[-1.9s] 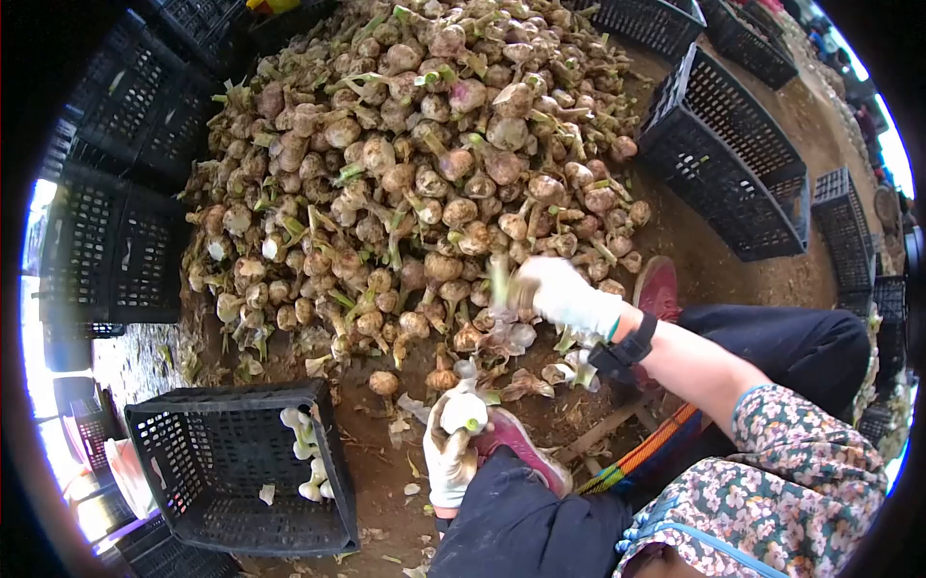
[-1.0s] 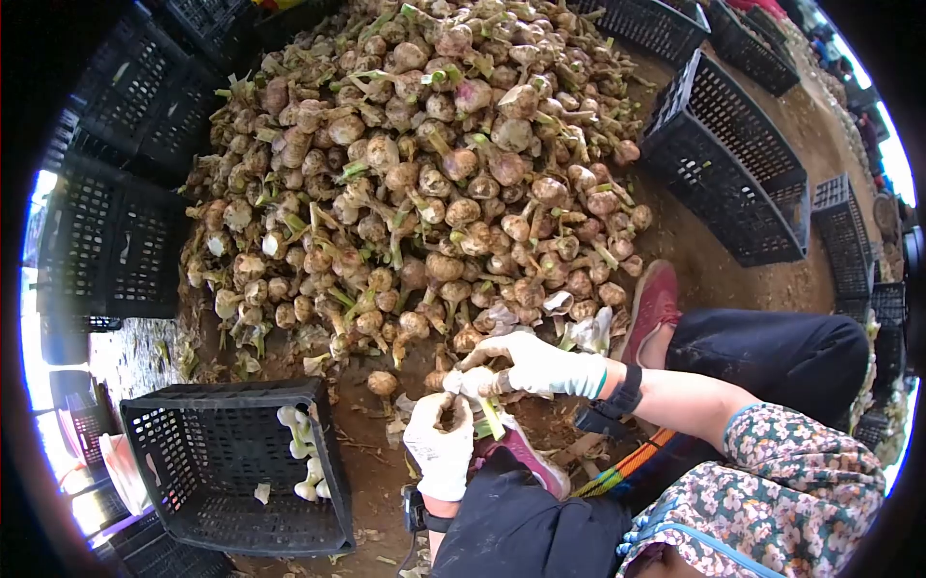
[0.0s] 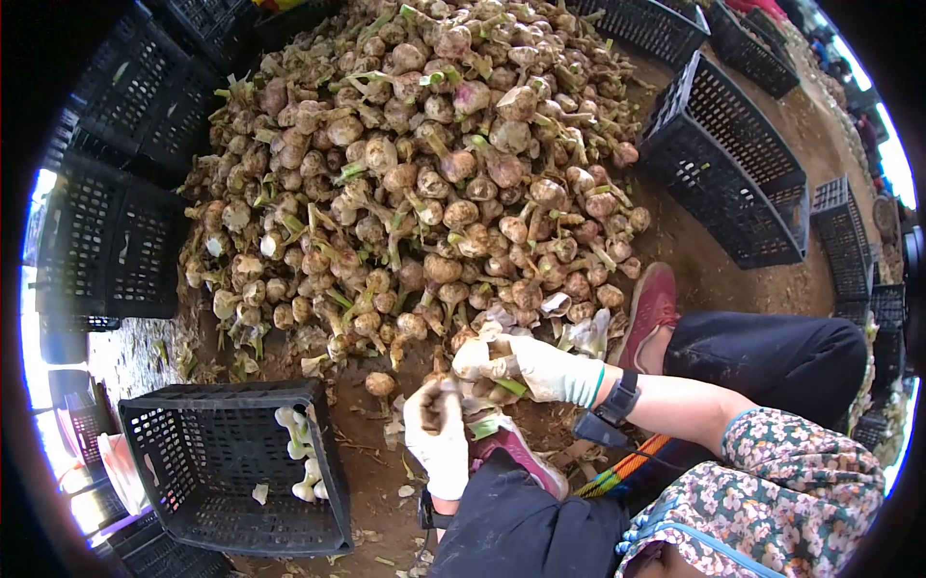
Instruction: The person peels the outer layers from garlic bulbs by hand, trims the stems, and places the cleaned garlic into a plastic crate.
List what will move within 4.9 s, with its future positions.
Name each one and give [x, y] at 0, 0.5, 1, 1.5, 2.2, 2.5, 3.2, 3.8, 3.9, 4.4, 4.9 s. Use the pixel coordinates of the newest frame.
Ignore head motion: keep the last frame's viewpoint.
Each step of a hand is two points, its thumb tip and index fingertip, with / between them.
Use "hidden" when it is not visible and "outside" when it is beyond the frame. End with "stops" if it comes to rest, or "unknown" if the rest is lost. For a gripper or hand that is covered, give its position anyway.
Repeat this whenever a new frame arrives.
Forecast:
garlic bulb with green stem: [472, 360] [467, 376] [481, 404] [460, 397] [438, 393] [298, 468] stops
garlic bulb with green stem: [379, 384] [379, 384] [379, 384] [379, 384] [379, 384] [363, 383] [450, 382] [455, 386] [450, 385] [457, 393] [458, 381]
left hand: [449, 397]/[435, 384] [449, 392]/[441, 388] [403, 402]/[402, 400] [476, 405]/[444, 381] [412, 403]/[366, 398] [384, 372]/[359, 376] [476, 395]/[428, 377] [444, 401]/[425, 377] [454, 396]/[425, 372] [455, 405]/[437, 376] [452, 404]/[427, 377]
right hand: [479, 372]/[463, 362] [470, 393]/[463, 365] [504, 388]/[480, 407] [482, 404]/[469, 382] [467, 398]/[451, 376] [425, 394]/[428, 398] [450, 372]/[455, 367] [476, 384]/[474, 365] [473, 381]/[471, 366] [482, 361]/[473, 363] [466, 385]/[447, 373]

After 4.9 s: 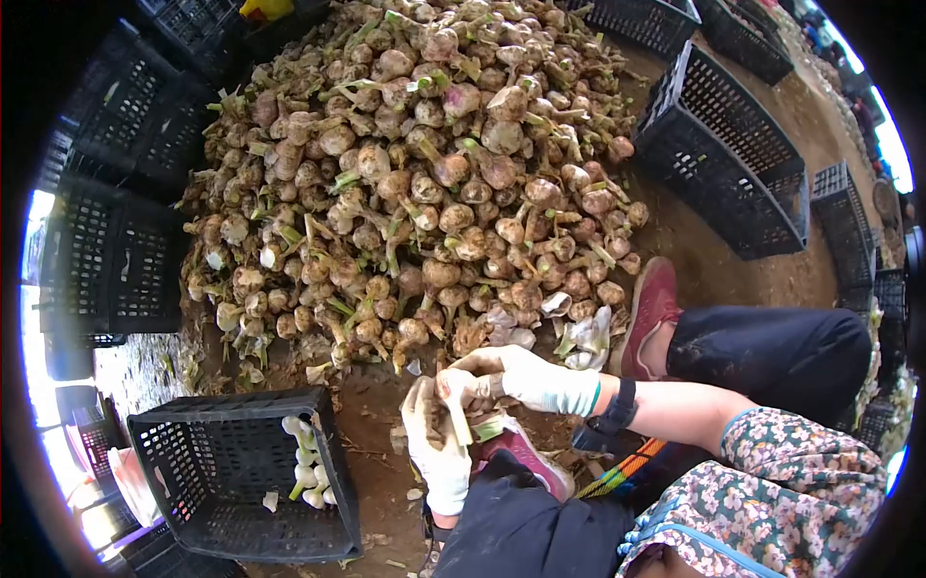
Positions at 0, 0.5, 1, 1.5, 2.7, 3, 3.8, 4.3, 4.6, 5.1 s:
garlic bulb with green stem: [456, 387] [471, 390] [471, 382] [338, 448] [285, 459] stops
garlic bulb with long stem: [412, 332] [412, 332] [412, 332] [412, 332] [451, 387] [454, 393] [454, 389] [442, 407] [465, 384] [466, 390]
left hand: [453, 409]/[427, 382] [454, 405]/[448, 397] [403, 410]/[414, 390] [424, 359]/[397, 333] [470, 396]/[426, 365] [483, 402]/[429, 371] [449, 397]/[443, 371] [452, 420]/[418, 388] [457, 410]/[433, 387] [431, 397]/[431, 392]
right hand: [465, 391]/[448, 378] [467, 399]/[466, 376] [479, 395]/[454, 375] [418, 427]/[396, 404] [445, 370]/[445, 368] [466, 378]/[462, 373] [482, 376]/[481, 375] [487, 354]/[483, 325] [467, 384]/[458, 371] [479, 388]/[465, 374]

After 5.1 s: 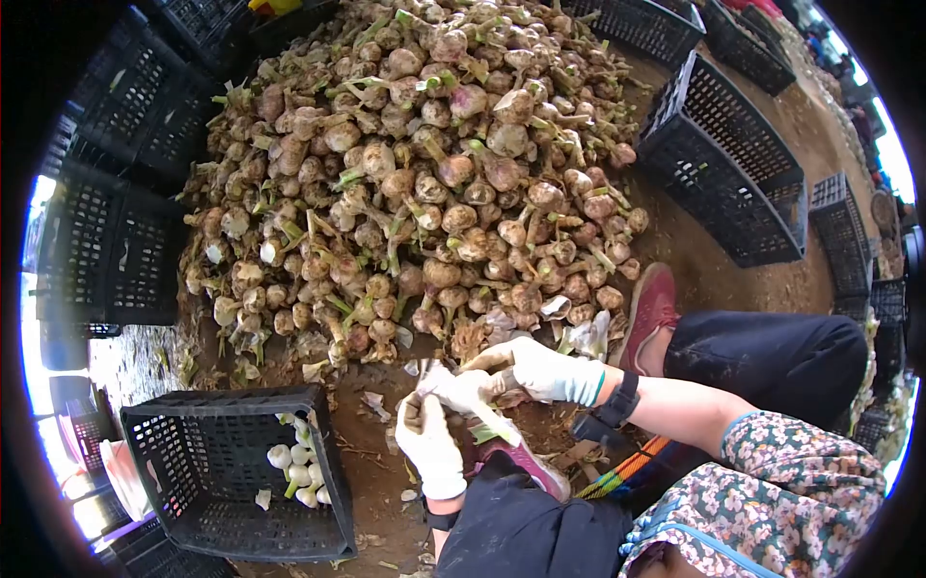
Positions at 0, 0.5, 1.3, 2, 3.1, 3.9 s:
garlic bulb with long stem: [466, 390] [492, 360] [712, 135] hidden hidden hidden
garlic bulb with pale stem: hidden [443, 386] [462, 388] [470, 385] [474, 412] [469, 393]
left hand: [430, 397]/[430, 392] [379, 416]/[381, 397] [485, 402]/[441, 369] [462, 402]/[433, 370] [498, 418]/[443, 367] [449, 408]/[429, 394]
right hand: [480, 388]/[465, 374] [511, 353]/[472, 348] [451, 378]/[468, 369] [490, 380]/[482, 365] [501, 384]/[477, 372] [488, 387]/[477, 368]

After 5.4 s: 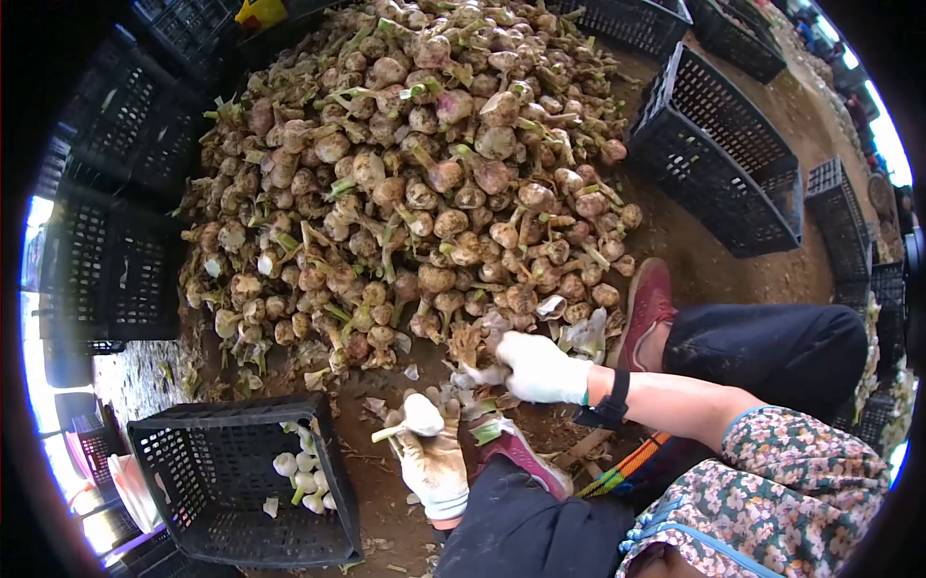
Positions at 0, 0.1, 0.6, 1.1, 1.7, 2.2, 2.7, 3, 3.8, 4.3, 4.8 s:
garlic bulb with pale stem: [421, 415] [409, 420] [290, 500] stops
garlic bulb with green stem: [424, 325] [424, 325] [418, 349] [441, 387] [444, 397] [443, 396] [458, 417] [481, 446] [466, 387] [453, 395] [468, 386]
left hand: [398, 436]/[395, 412] [378, 442]/[382, 411] [396, 405]/[379, 386] [468, 395]/[421, 381] [453, 413]/[417, 387] [449, 398]/[428, 378] [433, 421]/[454, 389] [482, 462]/[481, 415] [449, 404]/[446, 399] [415, 401]/[424, 398] [434, 392]/[439, 394]
right hand: [510, 375]/[502, 362] [526, 401]/[520, 391] [435, 352]/[423, 352] [437, 371]/[441, 366] [465, 397]/[446, 382] [488, 379]/[458, 375] [471, 399]/[475, 400] [493, 319]/[482, 318] [463, 396]/[455, 371] [468, 404]/[443, 376] [470, 378]/[439, 354]

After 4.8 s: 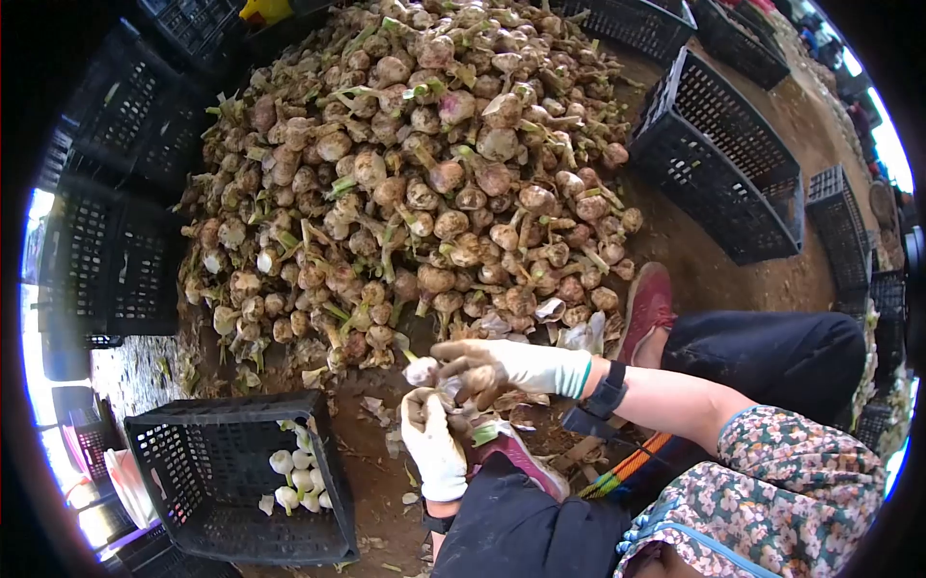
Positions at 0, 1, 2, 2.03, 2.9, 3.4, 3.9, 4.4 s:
garlic bulb with green stem: [466, 387] [467, 380] [479, 383] [479, 383] [476, 398] [323, 478] [272, 480] [272, 480]
garlic bulb with thick stem: [447, 302] [447, 302] [447, 302] [447, 302] [447, 302] [443, 305] [436, 308] [426, 372]
left hand: [431, 393]/[437, 395] [472, 403]/[451, 383] [468, 406]/[462, 397] [467, 406]/[461, 398] [456, 400]/[452, 391] [306, 503]/[316, 443] [393, 395]/[380, 382] [444, 383]/[397, 365]
right hand: [468, 380]/[437, 355] [481, 392]/[458, 361] [489, 386]/[471, 377] [488, 386]/[470, 377] [492, 417]/[458, 371] [464, 322]/[445, 312] [458, 321]/[437, 313] [443, 356]/[431, 340]

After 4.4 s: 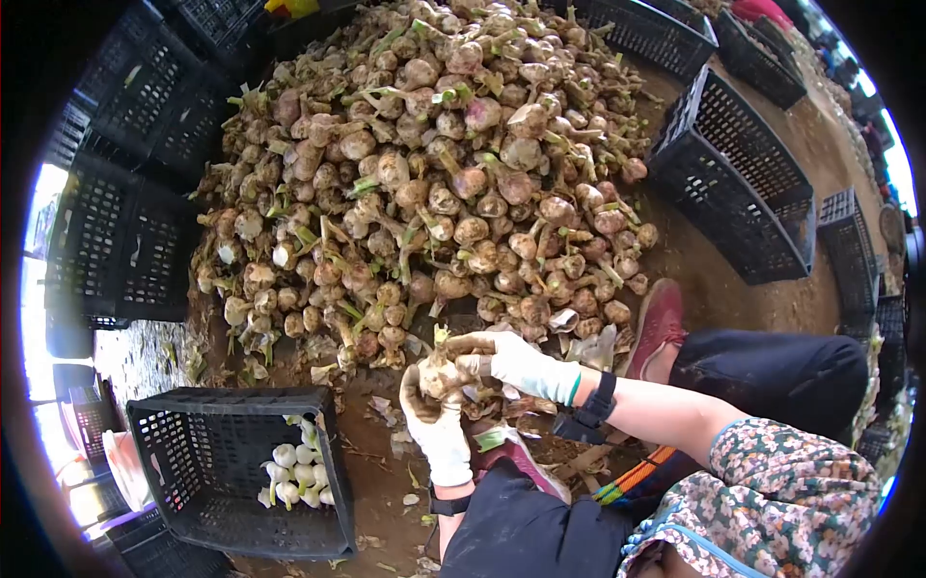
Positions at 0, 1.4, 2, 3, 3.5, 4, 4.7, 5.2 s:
garlic bulb with thick stem: [441, 376] [454, 400] [409, 403] outside hidden [768, 435] [729, 397] [526, 419]
left hand: [457, 387]/[411, 367] [435, 411]/[433, 380] [417, 419]/[384, 384] outside unknown
right hand: [458, 360]/[446, 344] [471, 385]/[467, 387] [443, 339]/[440, 311] outside/[348, 425] unknown

